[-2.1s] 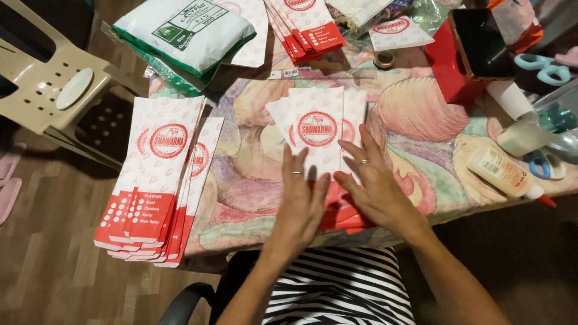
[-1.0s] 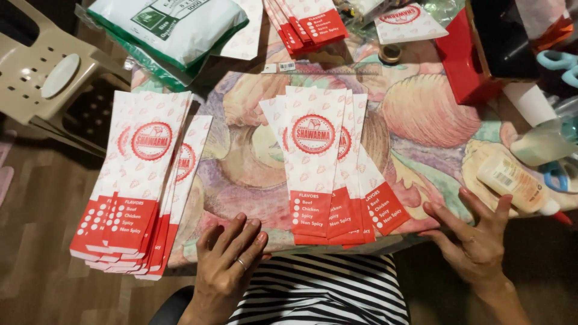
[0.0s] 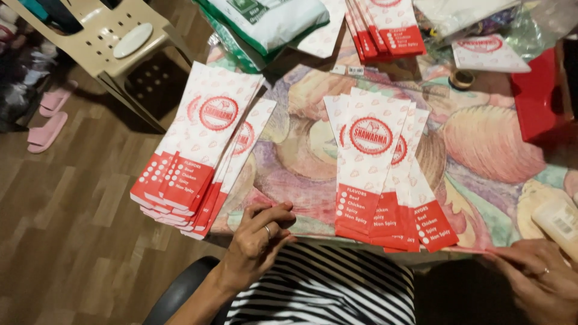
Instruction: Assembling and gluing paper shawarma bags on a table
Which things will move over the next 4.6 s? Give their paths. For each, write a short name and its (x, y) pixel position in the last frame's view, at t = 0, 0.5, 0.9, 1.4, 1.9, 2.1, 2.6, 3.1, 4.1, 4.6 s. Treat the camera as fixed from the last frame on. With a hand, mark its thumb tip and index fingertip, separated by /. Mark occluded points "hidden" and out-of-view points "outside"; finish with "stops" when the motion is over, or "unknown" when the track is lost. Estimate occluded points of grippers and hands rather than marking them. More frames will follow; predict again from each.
bunch of red and white shawarma bags: (377, 169) (377, 169) (377, 169) (377, 169) (377, 169) (377, 169) (376, 168) (375, 164) (337, 142) (344, 149)
left hand: (294, 236)/(287, 234) (254, 244)/(288, 230) (263, 242)/(258, 215) (261, 233)/(258, 214) (243, 235)/(245, 227) (238, 230)/(244, 233) (366, 189)/(346, 159) (374, 196)/(355, 164) (349, 157)/(330, 149) (350, 159)/(342, 151)
right hand: (493, 265)/(487, 254) (514, 262)/(499, 249) (304, 264)/(297, 237) (317, 255)/(311, 229) (319, 247)/(303, 238) (350, 257)/(332, 257) (389, 169)/(417, 146) (373, 185)/(394, 138) (420, 165)/(405, 152) (437, 182)/(453, 180)

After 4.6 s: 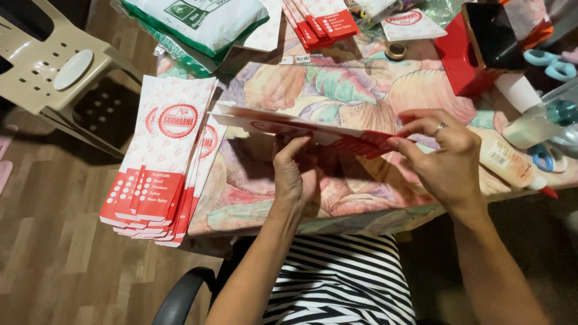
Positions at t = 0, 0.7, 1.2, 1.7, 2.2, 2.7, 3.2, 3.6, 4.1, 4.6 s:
bunch of red and white shawarma bags: (303, 129) (316, 113) (331, 135) (333, 140) (330, 143) stops
left hand: (311, 138)/(303, 132) (337, 136)/(312, 136) (283, 145)/(251, 114) (292, 145)/(260, 106) (294, 149)/(270, 111) (288, 153)/(270, 114) (284, 154)/(269, 116) (284, 154)/(268, 117) (282, 154)/(266, 118) (286, 151)/(268, 119)
right hand: (387, 140)/(399, 135) (360, 154)/(410, 108) (393, 157)/(417, 117) (420, 143)/(425, 125) (429, 141)/(430, 119) (421, 155)/(421, 147) (412, 155)/(418, 145) (412, 157)/(420, 138) (403, 170)/(413, 149) (405, 162)/(417, 141)

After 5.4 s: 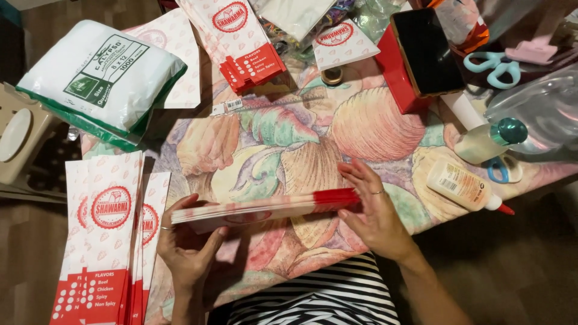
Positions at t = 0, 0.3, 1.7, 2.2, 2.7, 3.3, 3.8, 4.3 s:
bunch of red and white shawarma bags: (266, 208) (265, 210) outside outside outside outside outside outside
left hand: (225, 228)/(195, 198) (222, 225)/(189, 195) outside outside outside outside outside outside/(295, 324)
right hand: (341, 211)/(353, 160) (338, 211)/(349, 162) outside/(285, 306) outside outside (428, 284)/(402, 266) outside outside/(281, 307)

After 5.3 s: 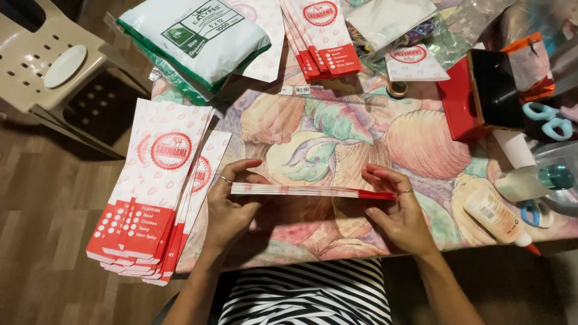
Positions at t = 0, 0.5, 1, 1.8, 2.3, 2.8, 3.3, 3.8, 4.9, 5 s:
bunch of red and white shawarma bags: (312, 191) (303, 178) (330, 11) (344, 70) (344, 70) (344, 70) hidden hidden hidden hidden
red and white shawarma bag: (163, 177) (163, 177) (163, 177) (263, 172) (321, 173) (325, 177) (327, 178) (326, 177) (419, 173) (423, 172)
red and white shawarma bag: hidden hidden hidden (244, 171) (258, 178) (260, 177) (260, 177) (260, 177) (333, 173) (346, 173)
left hand: (262, 202)/(258, 162) (202, 170)/(190, 150) (160, 202)/(140, 172) (277, 216)/(247, 185) (290, 240)/(288, 222) (333, 259)/(333, 247) (335, 255)/(332, 250) (327, 247)/(332, 240) (389, 263)/(366, 218) (402, 263)/(381, 217)
right hand: (366, 212)/(373, 174) (387, 172)/(388, 164) (369, 41)/(379, 28) (277, 230)/(261, 206) (335, 231)/(329, 201) (344, 262)/(344, 246) (346, 256)/(347, 251) (348, 247)/(347, 245) (422, 238)/(420, 218) (431, 236)/(429, 216)

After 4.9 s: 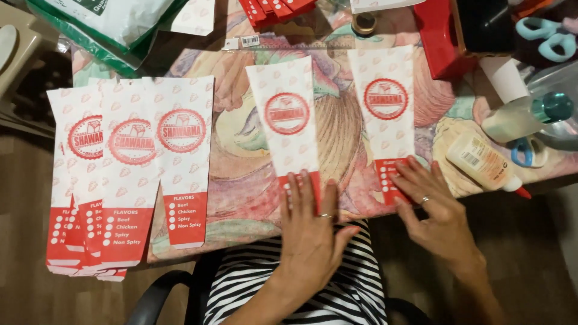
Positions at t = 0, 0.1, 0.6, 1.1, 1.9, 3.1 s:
red and white shawarma bag: (388, 125) (392, 123) (393, 122) (393, 122) (393, 122) (413, 119)
red and white shawarma bag: (291, 137) (304, 135) (306, 138) (311, 141) (311, 139) (371, 123)
left hand: (359, 228)/(331, 183) (373, 227)/(347, 180) (325, 229)/(322, 212) (325, 231)/(320, 221) (314, 221)/(318, 203) (376, 202)/(384, 179)
right hand: (396, 197)/(391, 176) (405, 194)/(400, 173) (337, 227)/(335, 209) (339, 227)/(341, 220) (343, 212)/(338, 208) (421, 198)/(423, 177)

